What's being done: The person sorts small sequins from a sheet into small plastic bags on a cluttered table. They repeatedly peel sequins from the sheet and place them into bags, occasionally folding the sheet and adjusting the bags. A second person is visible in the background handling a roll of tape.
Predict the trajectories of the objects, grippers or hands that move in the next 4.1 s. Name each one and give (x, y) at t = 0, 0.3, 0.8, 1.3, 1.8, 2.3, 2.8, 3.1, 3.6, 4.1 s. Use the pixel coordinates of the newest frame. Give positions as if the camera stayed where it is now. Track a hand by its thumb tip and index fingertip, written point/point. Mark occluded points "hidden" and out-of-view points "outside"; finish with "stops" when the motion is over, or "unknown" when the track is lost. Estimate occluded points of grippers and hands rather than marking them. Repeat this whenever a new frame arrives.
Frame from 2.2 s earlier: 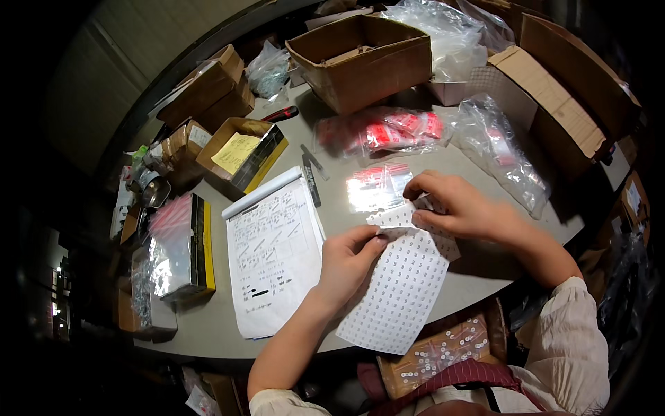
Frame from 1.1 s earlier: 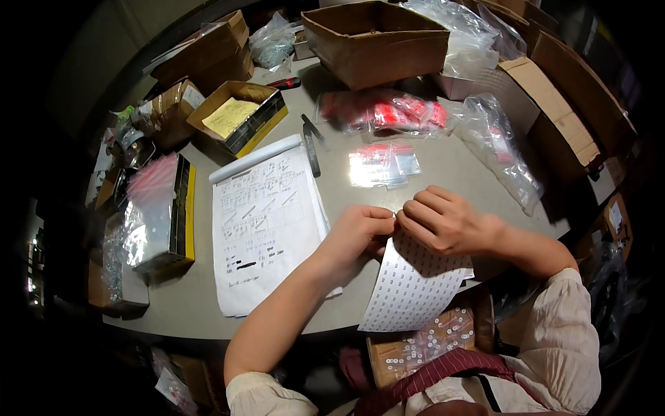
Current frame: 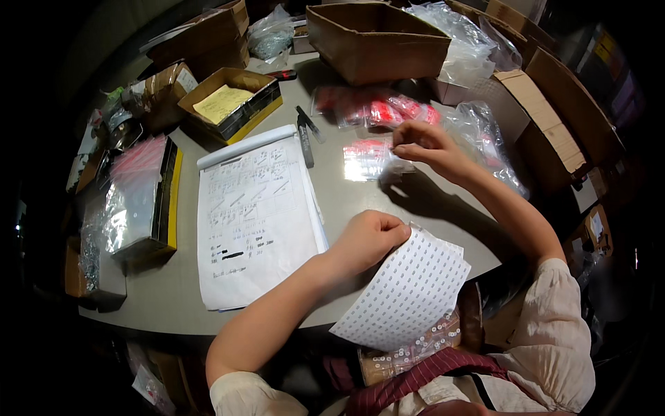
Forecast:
white sheet of numbered round stickers: (403, 291) (407, 295) (411, 297) (413, 298) (416, 295) (420, 291) stops
smaller folded white sticker sheet: (445, 248) (450, 258) (449, 262) (452, 262) (451, 257) (453, 251) (450, 247) (452, 253) (452, 246) hidden
small clear zip bag with red strip: (399, 161) (413, 171) (436, 203) (457, 214) (459, 216) (462, 219) (462, 219) hidden hidden hidden
small clear zip bag with red strip: hidden hidden (432, 201) (432, 201) (432, 201) (432, 201) (432, 201) (431, 200) (436, 204) (456, 191)
left hand: (409, 232)/(406, 247) (415, 246)/(407, 257) (414, 251)/(405, 258) (413, 252)/(406, 258) (414, 249)/(402, 260) (417, 247)/(408, 252) (416, 245)/(408, 251) (417, 249)/(409, 253) (418, 250)/(411, 251) (418, 256)/(414, 253)
right hand: (399, 153)/(397, 147) (427, 174)/(420, 170) (466, 196)/(462, 192) (470, 214)/(470, 214) (459, 204)/(459, 194) (447, 234)/(446, 219) (446, 230)/(448, 221) (444, 201)/(444, 196) (451, 210)/(452, 200) (433, 241)/(431, 231)

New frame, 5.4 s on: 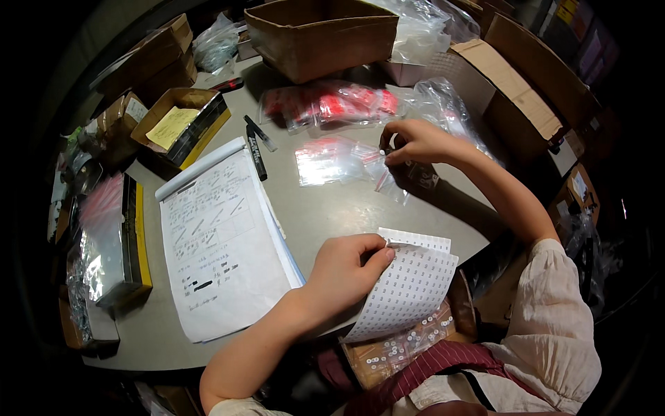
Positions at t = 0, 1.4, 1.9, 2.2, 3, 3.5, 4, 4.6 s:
white sheet of numbered round stickers: (403, 291) (409, 292) (406, 291) (407, 291) (405, 301) (324, 225) (255, 209) (325, 249)
smaller folded white sticker sheet: (421, 240) (421, 243) (416, 239) (418, 239) (422, 252) (366, 224) (301, 193) (377, 223)
small clear zip bag with red strip: (389, 156) (422, 183) (418, 178) (436, 213) (428, 213) (439, 229) (449, 266) (459, 317)
left hand: (388, 253)/(385, 254) (390, 254)/(381, 261) (386, 252)/(376, 258) (388, 250)/(376, 258) (391, 262)/(376, 269) (246, 181)/(269, 168) (232, 175)/(252, 167) (295, 182)/(311, 188)
right hand: (390, 159)/(388, 148) (439, 200)/(427, 181) (428, 189)/(427, 176) (468, 226)/(464, 207) (430, 211)/(430, 174) (440, 233)/(420, 196) (417, 213)/(409, 171) (467, 308)/(458, 309)

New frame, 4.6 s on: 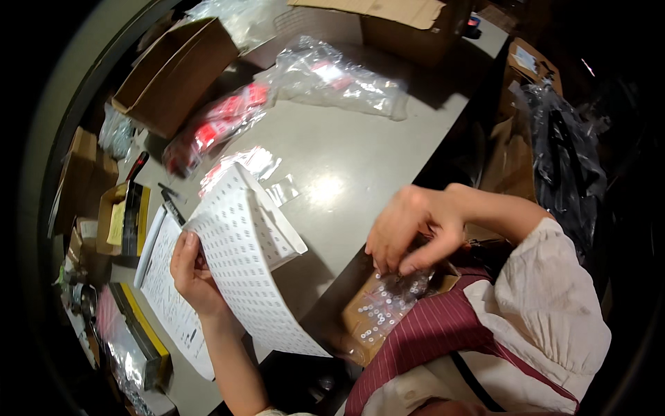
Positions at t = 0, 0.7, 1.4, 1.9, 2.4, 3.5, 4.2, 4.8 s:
white sheet of numbered round stickers: (244, 270) (253, 251) (277, 261) (283, 279) (293, 275) (268, 261) (238, 217) (245, 213)
smaller folded white sticker sheet: (272, 227) (233, 182) (251, 197) (256, 211) (251, 171) (292, 246) stops
left hand: (191, 234)/(207, 229) (185, 240)/(194, 241) (226, 236)/(227, 231) (249, 239)/(245, 231) (253, 239)/(251, 234) (212, 233)/(218, 240) (237, 238)/(256, 228) (259, 261)/(269, 234)
right hand: (408, 267)/(399, 271) (263, 188)/(242, 177) (273, 216)/(246, 194) (267, 207)/(257, 208) (257, 138)/(245, 132) (257, 179)/(254, 195) (276, 241)/(214, 193) (278, 232)/(213, 184)

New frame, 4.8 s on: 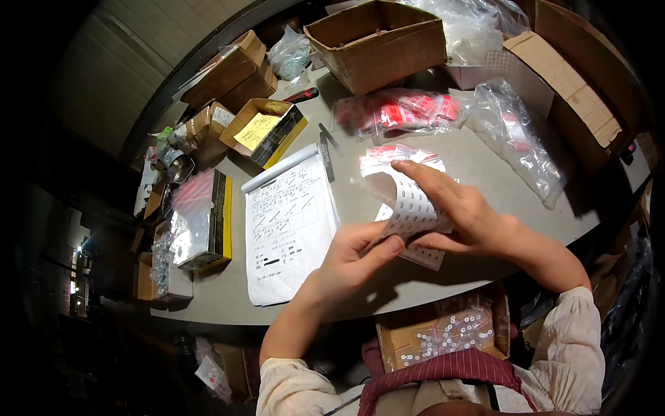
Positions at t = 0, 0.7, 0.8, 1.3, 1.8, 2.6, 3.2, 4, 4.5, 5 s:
white sheet of numbered round stickers: (410, 206) (412, 186) (411, 189) (409, 188) (409, 190) (405, 196) (403, 193) (407, 200) (409, 201) (411, 237)
left hand: (401, 250)/(417, 233) (370, 203)/(353, 164) (379, 212)/(373, 175) (385, 217)/(375, 196) (385, 215)/(373, 198) (387, 209)/(376, 202) (383, 206)/(373, 201) (391, 219)/(390, 203) (394, 219)/(388, 210) (374, 232)/(364, 225)
right hand: (421, 236)/(404, 167) (432, 200)/(428, 149) (432, 202)/(427, 151) (430, 185)/(429, 145) (430, 188)/(429, 145) (428, 194)/(426, 153) (428, 192)/(427, 152) (432, 201)/(426, 159) (434, 200)/(429, 165) (454, 228)/(451, 229)

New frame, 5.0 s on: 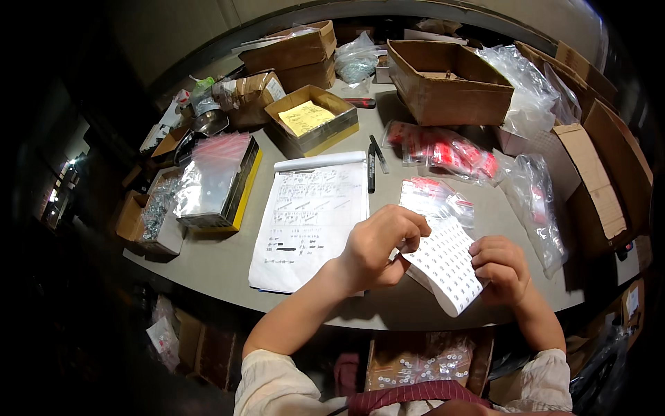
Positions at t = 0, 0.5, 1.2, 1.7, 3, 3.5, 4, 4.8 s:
white sheet of numbered round stickers: (445, 265) (448, 253) (428, 274) (435, 266) (437, 259) (437, 259) (431, 270) (423, 279)
left hand: (412, 251)/(411, 241) (413, 249)/(410, 240) (425, 249)/(423, 241) (420, 233)/(424, 228) (425, 240)/(423, 231) (422, 248)/(422, 227) (420, 238)/(427, 231) (420, 250)/(420, 248)
right hand: (477, 269)/(479, 268) (484, 261)/(488, 245) (454, 268)/(450, 249) (461, 245)/(457, 240) (463, 240)/(459, 234) (462, 238)/(457, 234) (457, 245)/(452, 241) (452, 257)/(453, 243)

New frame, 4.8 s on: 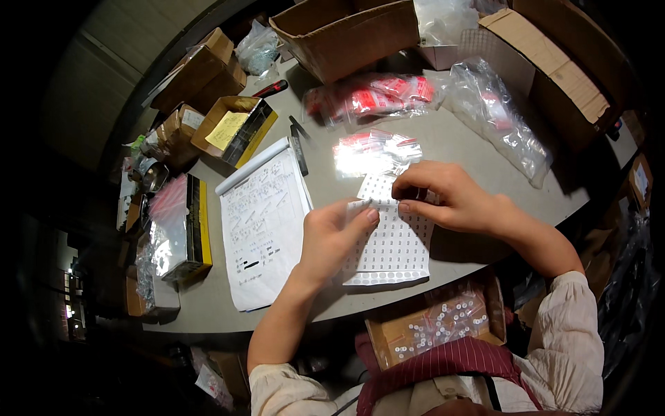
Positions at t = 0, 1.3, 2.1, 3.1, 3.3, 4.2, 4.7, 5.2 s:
white sheet of numbered round stickers: (387, 243) (376, 252) (386, 270) (416, 291) (416, 290) (417, 288) (417, 285) (416, 278)
smaller folded white sticker sheet: (380, 188) (398, 204) (407, 220) (436, 243) (435, 242) (436, 238) (433, 234) (428, 228)
small clear zip bag with red strip: hidden hidden hidden (448, 170) (449, 170) (472, 177) (469, 178) hidden
left hand: (372, 214)/(374, 210) (366, 224)/(364, 208) (377, 240)/(379, 226) (414, 262)/(416, 252) (413, 262)/(414, 252) (409, 260)/(411, 251) (408, 258)/(409, 248) (406, 252)/(406, 247)
right hand: (408, 209)/(404, 193) (418, 195)/(412, 152) (425, 202)/(397, 147) (455, 173)/(445, 149) (461, 167)/(452, 139) (496, 205)/(486, 175) (471, 177)/(474, 177) (466, 210)/(467, 197)

